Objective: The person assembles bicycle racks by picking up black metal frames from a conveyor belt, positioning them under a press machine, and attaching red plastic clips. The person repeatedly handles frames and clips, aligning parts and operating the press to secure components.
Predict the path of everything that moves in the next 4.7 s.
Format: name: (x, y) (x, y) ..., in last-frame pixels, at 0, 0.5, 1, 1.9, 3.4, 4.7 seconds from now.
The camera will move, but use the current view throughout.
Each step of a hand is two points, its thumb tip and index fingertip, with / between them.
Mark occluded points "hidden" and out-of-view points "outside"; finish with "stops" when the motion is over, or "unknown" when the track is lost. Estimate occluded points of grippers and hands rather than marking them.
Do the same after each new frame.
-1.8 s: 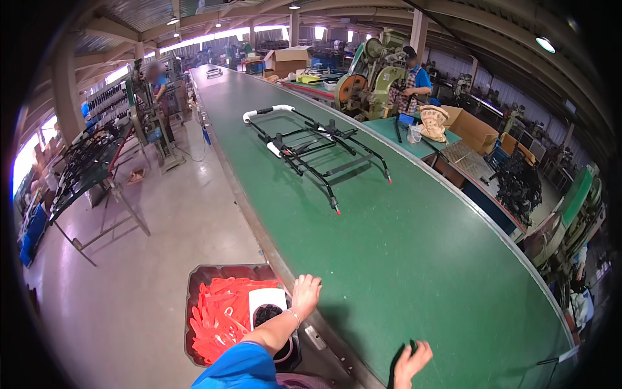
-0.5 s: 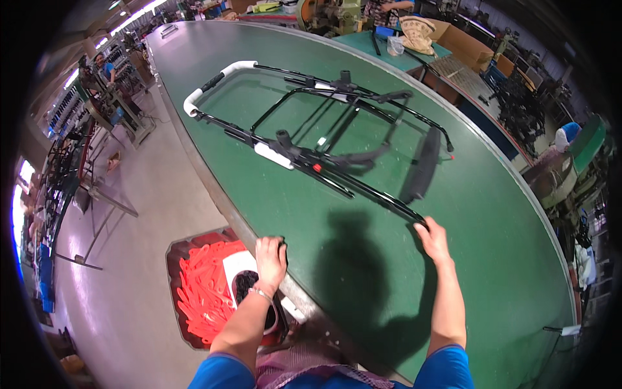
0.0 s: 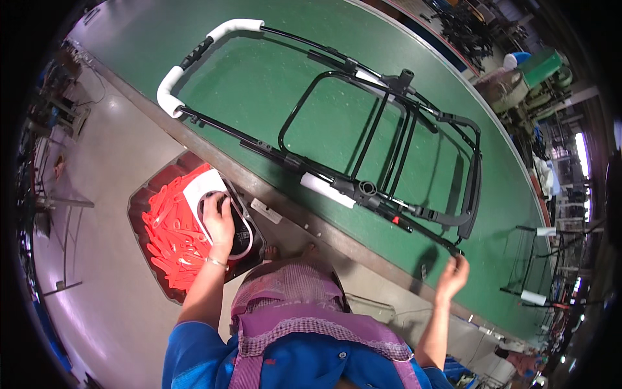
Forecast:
black metal tube frame with white foam sleeves: (345, 136) (328, 156) (236, 213) (311, 209) hidden hidden
small black plastic end plug: hidden (251, 235) (205, 163) (236, 152) hidden hidden
left hand: (227, 199)/(222, 195) (257, 233)/(253, 225) (193, 166)/(204, 156) (225, 145)/(236, 137) unknown
right hand: (452, 259)/(458, 256) (343, 186)/(345, 182) (380, 204)/(409, 203) (417, 207)/(445, 207) unknown

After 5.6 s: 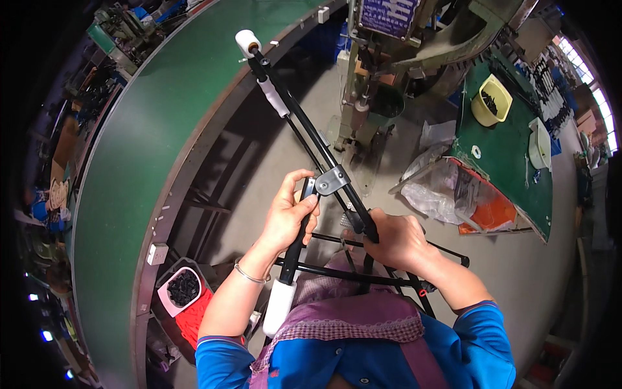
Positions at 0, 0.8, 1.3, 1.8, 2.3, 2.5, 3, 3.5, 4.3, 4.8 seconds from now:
black metal tube frame with white foam sleeves: (338, 209) (353, 180) (366, 165) (366, 135) (365, 115) (373, 117) (374, 128) (369, 126) (369, 140) (371, 148)
left hand: (315, 196)/(313, 176) (342, 170)/(339, 155) (359, 157)/(354, 143) (345, 114)/(349, 114) (348, 90)/(355, 92) (360, 91)/(364, 93) (358, 97)/(360, 103) (356, 96)/(360, 104) (178, 178)/(178, 171) (224, 317)/(217, 311)
right hand: (373, 238)/(380, 226) (384, 205)/(388, 195) (396, 190)/(399, 180) (397, 161)/(401, 151) (393, 140)/(401, 132) (401, 140)/(406, 131) (398, 144)/(401, 140) (395, 142)/(399, 136) (410, 131)/(410, 111) (423, 131)/(425, 106)

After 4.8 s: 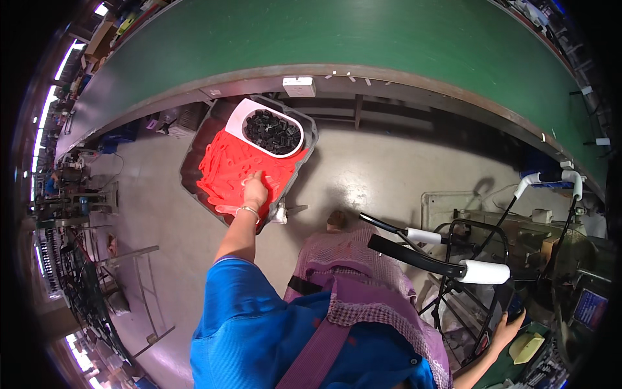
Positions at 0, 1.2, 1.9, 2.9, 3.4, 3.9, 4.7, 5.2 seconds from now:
black metal tube frame with white foam sleeves: (486, 272) (500, 278) (513, 279) (514, 281) (513, 278) (512, 278) (520, 281) (529, 280)
red plastic clip: hidden (504, 221) (541, 282) (543, 272) (543, 271) stops
left hand: (259, 185)/(259, 173) (442, 178)/(454, 173) (526, 262)/(521, 261) (529, 261)/(523, 258) (527, 261)/(523, 258) (528, 262)/(523, 259) (516, 264)/(509, 268) (504, 286)/(524, 270)
right hand: (508, 314)/(525, 308) (503, 310)/(517, 303) (500, 311)/(505, 311) (499, 314)/(505, 313) (497, 312)/(504, 310) (498, 314)/(504, 313) (502, 317)/(509, 315) (505, 326)/(519, 320)

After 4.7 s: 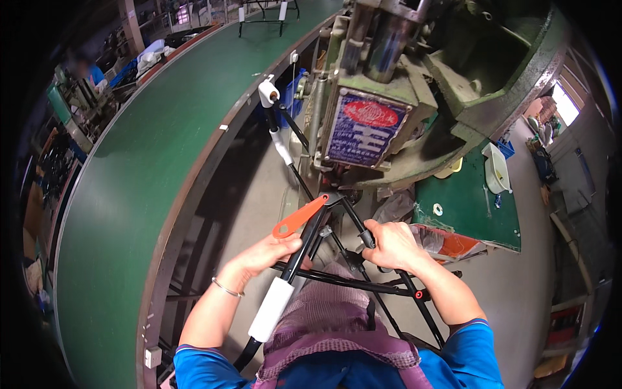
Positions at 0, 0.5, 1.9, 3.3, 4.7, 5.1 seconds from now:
black metal tube frame with white foam sleeves: (330, 226) (309, 237) (49, 165) (124, 78) stops
red plastic clip: (299, 217) (267, 255) (31, 194) (100, 87) stops
left hand: (302, 243)/(305, 250) (292, 303)/(282, 272) (66, 189)/(61, 192) (199, 289)/(196, 285) (215, 290)/(216, 285) (218, 303)/(218, 298)
right hand: (369, 250)/(373, 232) (353, 287)/(359, 257) (102, 224)/(96, 219) (358, 198)/(360, 199) (431, 169)/(433, 161) (365, 166)/(365, 161)

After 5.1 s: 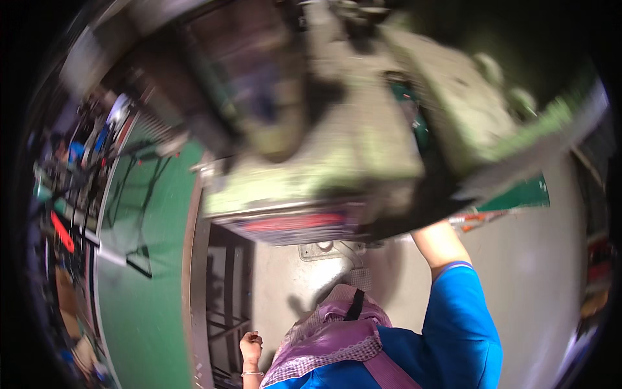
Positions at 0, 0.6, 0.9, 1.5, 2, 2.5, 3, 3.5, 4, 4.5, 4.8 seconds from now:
handful of black rivets: hidden (295, 165) (281, 170) (291, 169) (296, 172) (301, 174) (301, 174) (301, 174) (301, 174) hidden hidden
left hand: (259, 338)/(258, 333) (282, 338)/(280, 334) (274, 340)/(273, 335) (272, 337)/(271, 333) (279, 342)/(278, 338) (279, 347)/(276, 343) (271, 341)/(272, 338) (272, 331)/(272, 324) (283, 336)/(281, 332) (287, 346)/(286, 342) (284, 373)/(283, 370)
right hand: (363, 170)/(361, 164) (331, 166)/(328, 157) (322, 170)/(315, 161) (318, 166)/(319, 164) (318, 165)/(320, 164) (341, 166)/(342, 167) (368, 187)/(368, 191) (345, 228)/(346, 226) (345, 223)/(356, 227) (319, 281)/(329, 275) (294, 305)/(294, 299)

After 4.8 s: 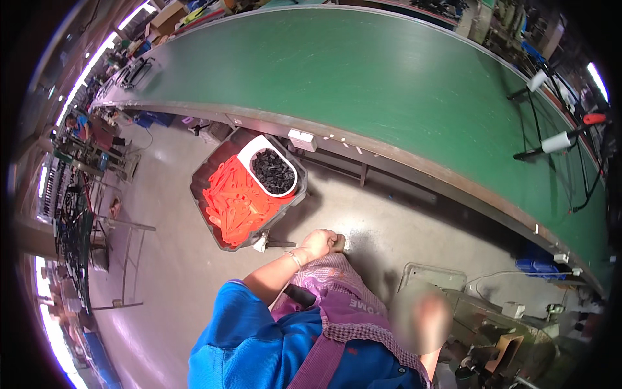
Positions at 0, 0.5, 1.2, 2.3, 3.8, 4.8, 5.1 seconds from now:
left hand: (330, 242)/(333, 240) (271, 172)/(270, 171) (282, 160)/(278, 158) (291, 217)/(289, 217) (277, 229)/(281, 225) (233, 208)/(234, 206) (229, 188)/(219, 187)
right hand: (419, 302)/(425, 305) (390, 270)/(396, 266) (396, 252)/(400, 250) (399, 273)/(402, 267) (383, 261)/(385, 255) (381, 277)/(385, 271) (383, 293)/(387, 288)

